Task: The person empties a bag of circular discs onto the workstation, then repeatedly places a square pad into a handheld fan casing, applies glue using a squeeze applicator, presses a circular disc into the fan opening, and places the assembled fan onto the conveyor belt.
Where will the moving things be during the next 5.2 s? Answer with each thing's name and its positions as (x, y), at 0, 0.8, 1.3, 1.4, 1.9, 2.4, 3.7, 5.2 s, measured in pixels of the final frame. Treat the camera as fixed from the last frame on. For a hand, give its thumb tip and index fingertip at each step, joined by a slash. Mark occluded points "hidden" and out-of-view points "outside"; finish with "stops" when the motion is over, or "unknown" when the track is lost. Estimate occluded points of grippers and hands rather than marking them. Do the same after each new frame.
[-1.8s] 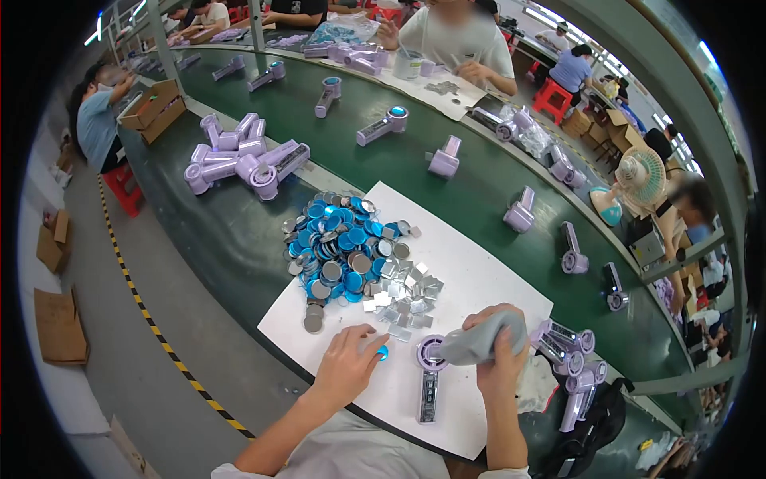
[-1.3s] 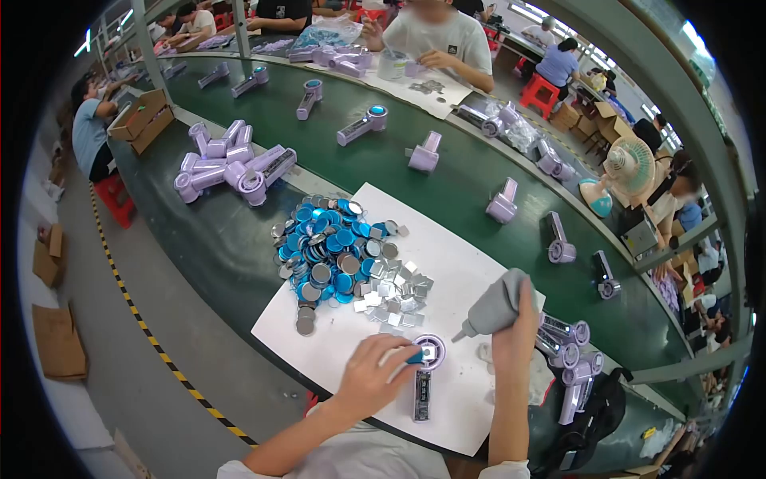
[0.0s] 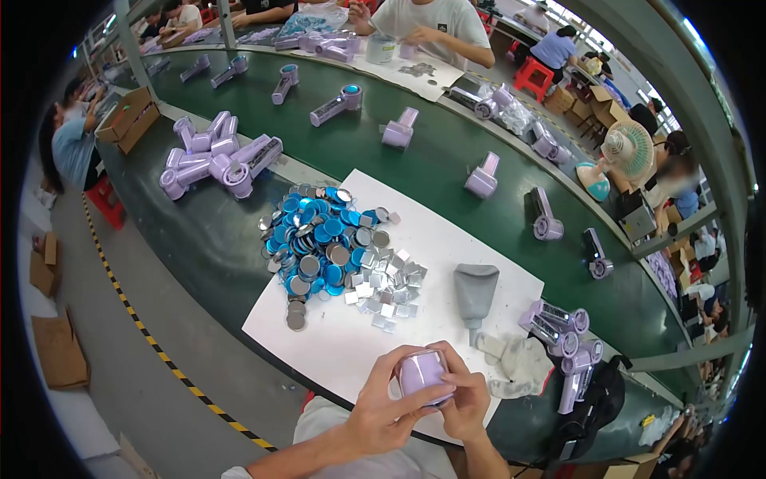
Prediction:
purple handheld fan casing: (423, 376) (370, 330) (413, 143) (398, 130) (345, 103) stops
purple handheld fan casing: (399, 129) (399, 129) (399, 129) (399, 129) (463, 163) (432, 357) (415, 373) (418, 367)
gray glue squeeze bottle: (475, 295) (475, 295) (475, 295) (475, 295) (475, 295) (475, 295) (499, 285) (497, 333)
blue circular disc: hidden (353, 323) (417, 128) (395, 113) (347, 87) stops
left hand: (431, 407)/(446, 387) (366, 334)/(342, 296) (374, 364)/(376, 355) (380, 368)/(383, 361) (382, 372)/(385, 361) (428, 384)/(419, 313) (398, 386)/(420, 372) (409, 348)/(407, 340)
right hand: (439, 403)/(441, 373) (403, 368)/(406, 329) (418, 168)/(433, 160) (407, 165)/(421, 153) (465, 180)/(480, 156) (459, 318)/(428, 309) (531, 261)/(499, 254) (520, 347)/(511, 305)

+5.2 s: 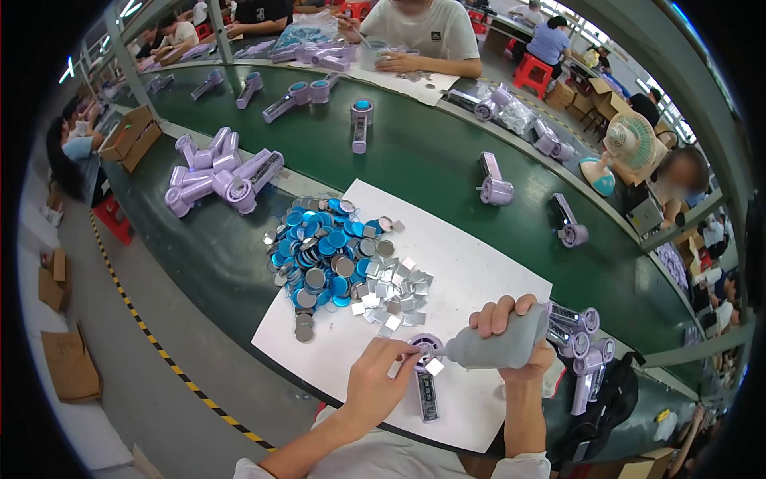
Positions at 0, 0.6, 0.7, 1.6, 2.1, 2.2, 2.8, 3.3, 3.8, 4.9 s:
gray glue squeeze bottle: (500, 341) (488, 335) (493, 336) (470, 339) (498, 344) (511, 337) (518, 330) (523, 332) (528, 332) (489, 342)
small white square pad: (434, 366) (434, 370) (434, 368) (431, 360) (429, 355) (431, 353) (432, 353) (434, 351) hidden (430, 360)
left hand: (416, 357)/(413, 350) (422, 358)/(415, 350) (422, 359)/(416, 351) (441, 382)/(423, 330) (431, 373)/(426, 349) (429, 369)/(427, 355) (437, 357)/(438, 344) (434, 358)/(436, 347) (438, 350)/(444, 329) (347, 304)/(353, 286)
right hand: (525, 354)/(515, 312) (517, 343)/(502, 300) (524, 344)/(508, 300) (476, 347)/(468, 314) (517, 358)/(505, 312) (541, 349)/(528, 299) (561, 335)/(538, 289) (567, 337)/(545, 291) (567, 337)/(548, 291) (524, 339)/(498, 305)

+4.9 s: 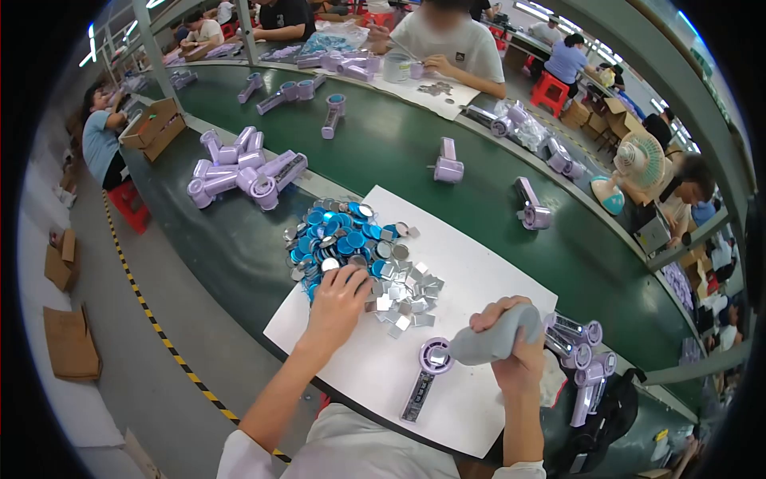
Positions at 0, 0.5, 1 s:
gray glue squeeze bottle: (494, 338) (471, 343) (489, 303)
left hand: (360, 300)/(368, 284) (382, 353)/(380, 347) (402, 363)/(405, 348)
right hand: (526, 334)/(504, 304) (465, 350)/(462, 322) (488, 274)/(494, 266)

